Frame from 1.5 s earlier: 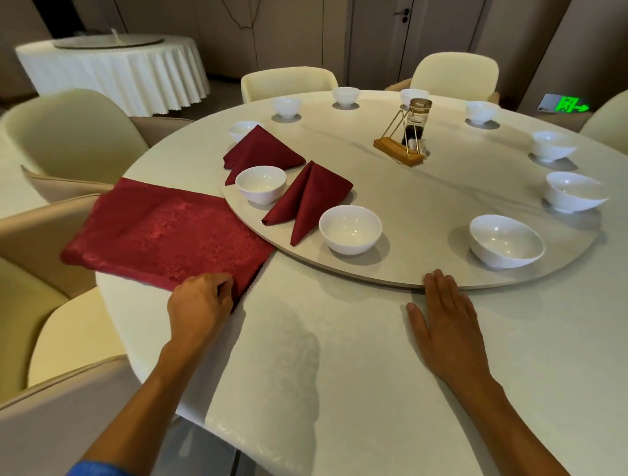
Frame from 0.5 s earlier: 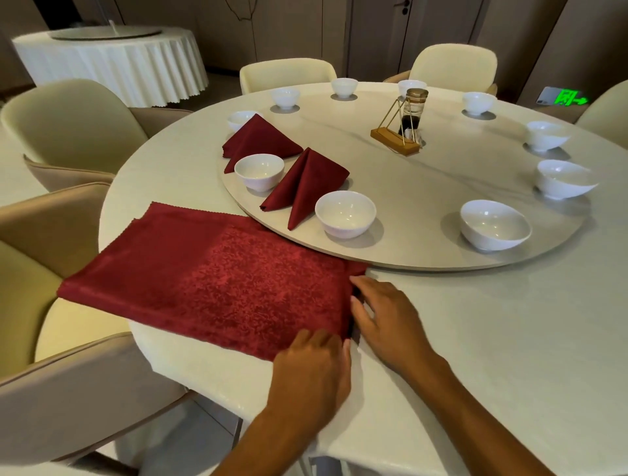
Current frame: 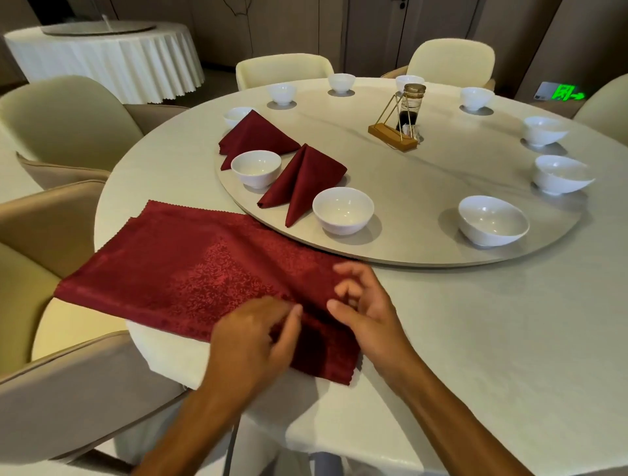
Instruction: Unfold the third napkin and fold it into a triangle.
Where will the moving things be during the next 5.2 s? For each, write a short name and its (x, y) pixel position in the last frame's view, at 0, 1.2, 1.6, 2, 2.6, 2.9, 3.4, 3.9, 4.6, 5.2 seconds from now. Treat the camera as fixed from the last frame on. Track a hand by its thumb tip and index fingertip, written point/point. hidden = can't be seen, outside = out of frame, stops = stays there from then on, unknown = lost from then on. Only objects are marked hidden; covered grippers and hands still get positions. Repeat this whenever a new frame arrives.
dark red cloth napkin: (216, 285) (264, 376) (347, 365) (342, 365) (384, 375) (397, 384) (398, 385) (408, 315) (413, 332) (425, 338)
stack of dark red napkins: (201, 277) (210, 238) (203, 238) (189, 230) (183, 224) stops
left hand: (292, 303)/(291, 314) (169, 280)/(180, 260) (187, 290)/(192, 254) (171, 296)/(182, 273) (314, 327)/(316, 303) (355, 349)/(341, 345) (348, 307)/(346, 306) (354, 232)/(349, 203) (352, 340)/(345, 314) (318, 454)/(339, 405)
right hand: (331, 315)/(330, 285) (367, 364)/(373, 373) (435, 344)/(420, 317) (387, 351)/(389, 304) (455, 345)/(449, 338) (463, 318)/(463, 316) (475, 300)/(472, 303) (452, 214)/(462, 182) (448, 352)/(441, 315) outside/(483, 431)

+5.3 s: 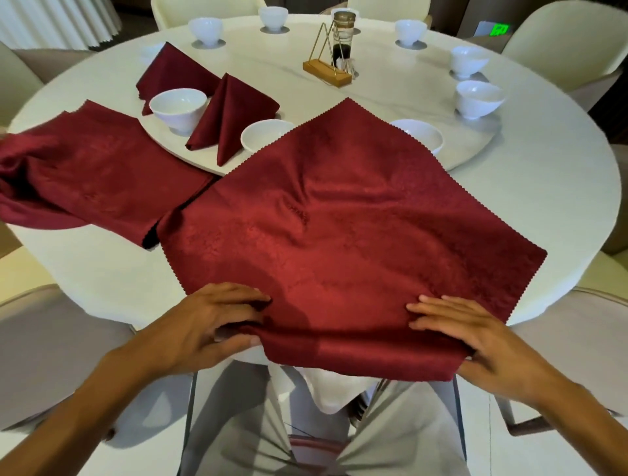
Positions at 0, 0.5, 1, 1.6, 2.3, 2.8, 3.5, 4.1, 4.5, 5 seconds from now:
dark red cloth napkin: (348, 245) (350, 241) (347, 235) (345, 245) (340, 245) (337, 239) (339, 230) (345, 227) (339, 231) (338, 229)
left hand: (260, 338)/(271, 321) (265, 239)/(262, 226) (305, 281)/(300, 261) (309, 249)/(299, 249) (276, 196)/(280, 189) (274, 192)/(278, 185) (342, 277)/(338, 258) (347, 285)/(348, 258) (346, 287)/(347, 260) (346, 285)/(344, 254)
right hand: (436, 355)/(406, 324) (412, 232)/(414, 230) (381, 242)/(373, 227) (349, 196)/(357, 177) (348, 178)/(352, 161) (349, 177)/(353, 159) (359, 272)/(365, 254) (397, 261)/(403, 232) (513, 260)/(526, 237) (368, 273)/(379, 258)

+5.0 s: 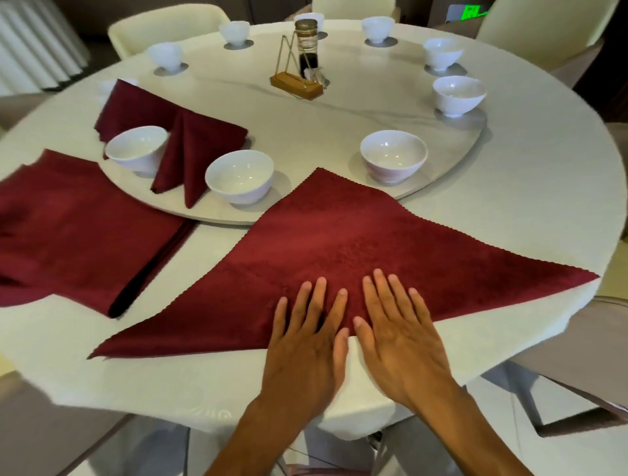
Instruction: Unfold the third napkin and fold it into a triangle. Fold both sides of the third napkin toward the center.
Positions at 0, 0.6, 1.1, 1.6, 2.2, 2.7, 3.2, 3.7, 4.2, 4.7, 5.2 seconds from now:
dark red cloth napkin: (324, 265) (324, 267) (327, 267) (318, 270) (371, 254) (367, 263) (370, 263) (370, 262) (362, 260) (363, 259) (358, 264)
left hand: (339, 330)/(334, 292) (131, 363)/(119, 337) (173, 364)/(166, 316) (138, 304)/(130, 293) (287, 166)/(279, 145) (239, 254)/(236, 239) (250, 253)/(245, 243) (250, 251)/(244, 244) (336, 362)/(334, 328) (287, 289)/(276, 259) (349, 334)/(329, 290)
right hand: (362, 313)/(374, 289) (360, 315)/(375, 281) (361, 317)/(374, 284) (309, 344)/(321, 297) (328, 300)/(328, 277) (340, 302)/(333, 297) (337, 305)/(326, 310) (333, 318)/(334, 316) (341, 324)/(341, 310) (341, 324)/(341, 312) (423, 346)/(397, 312)

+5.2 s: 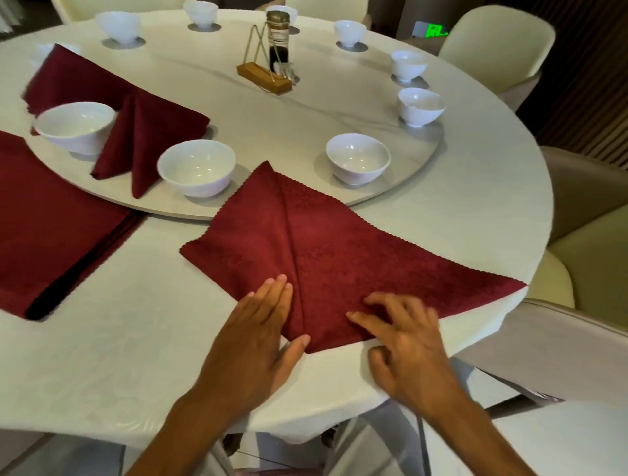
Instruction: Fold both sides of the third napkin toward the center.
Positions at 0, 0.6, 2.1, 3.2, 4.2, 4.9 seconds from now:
dark red cloth napkin: (319, 265) (321, 258) (288, 246) (291, 249) (292, 245) (313, 304)
left hand: (307, 337)/(289, 291) (316, 344)/(289, 292) (290, 340)/(288, 319) (301, 344)/(303, 310) (287, 324)/(313, 285) (299, 213)/(303, 204)
right hand: (378, 347)/(355, 314) (483, 231)/(480, 222) (324, 330)/(313, 303) (346, 298)/(332, 261) (328, 316)/(314, 282) (371, 234)/(357, 245)

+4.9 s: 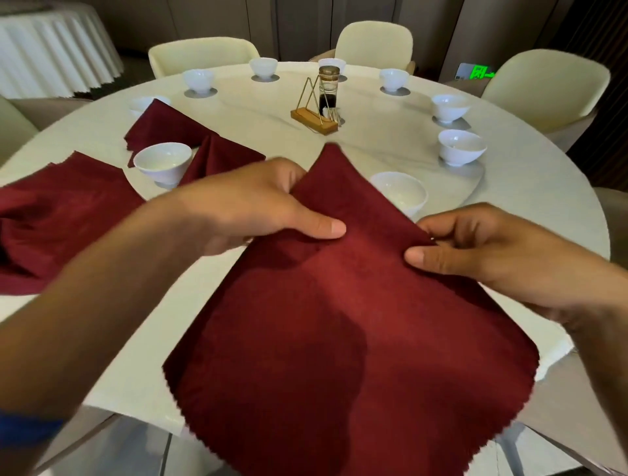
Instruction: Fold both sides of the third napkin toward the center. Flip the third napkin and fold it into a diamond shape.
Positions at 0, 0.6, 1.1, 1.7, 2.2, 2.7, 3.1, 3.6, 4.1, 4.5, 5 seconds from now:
dark red cloth napkin: (348, 324) (335, 365) (331, 367) (337, 373) (338, 373) (338, 370) (333, 372) (334, 372) (337, 368) (336, 360) (330, 322)
left hand: (341, 244)/(345, 237) (324, 271)/(324, 266) (320, 272)/(329, 260) (230, 353)/(240, 329) (335, 312)/(338, 279) (339, 317)/(343, 280) (327, 265)/(323, 266) (328, 265)/(332, 259) (261, 337)/(261, 316) (294, 305)/(297, 302) (279, 275)/(281, 266)
right hand: (403, 267)/(391, 275) (348, 273)/(352, 284) (340, 270)/(337, 251) (331, 310)/(337, 274) (342, 305)/(343, 270) (414, 348)/(415, 306) (344, 264)/(349, 264) (342, 262)/(337, 254) (408, 338)/(408, 309) (366, 293)/(365, 291) (356, 258)/(355, 262)

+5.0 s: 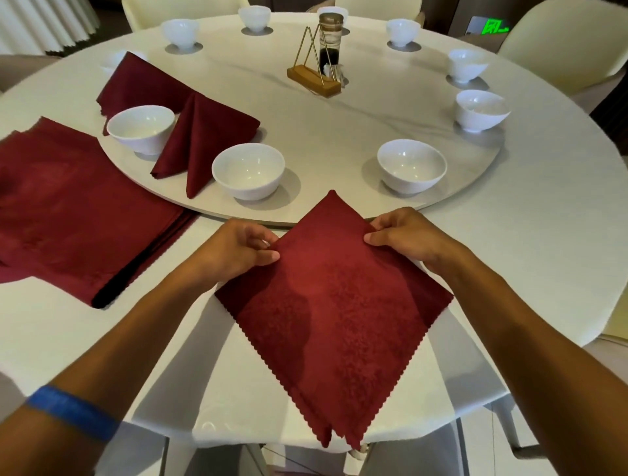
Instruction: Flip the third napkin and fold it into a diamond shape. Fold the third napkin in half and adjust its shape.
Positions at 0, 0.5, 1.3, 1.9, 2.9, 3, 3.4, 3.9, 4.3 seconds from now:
dark red cloth napkin: (336, 309) (334, 310) (334, 307) (337, 311) (339, 349) (340, 348) (336, 331) (335, 329) (337, 324)
left hand: (279, 258)/(281, 248) (296, 473)/(305, 438) (319, 429)/(332, 401) (293, 240)/(291, 230) (290, 402)/(310, 383) (305, 407)/(324, 383) (340, 374)/(340, 335) (343, 375)/(336, 328) (348, 366)/(341, 322)
right hand: (366, 239)/(364, 243) (384, 458)/(373, 429) (354, 437)/(346, 377) (364, 229)/(367, 233) (396, 393)/(365, 371) (378, 399)/(352, 368) (361, 378)/(347, 344) (432, 301)/(424, 259) (407, 310)/(398, 270)

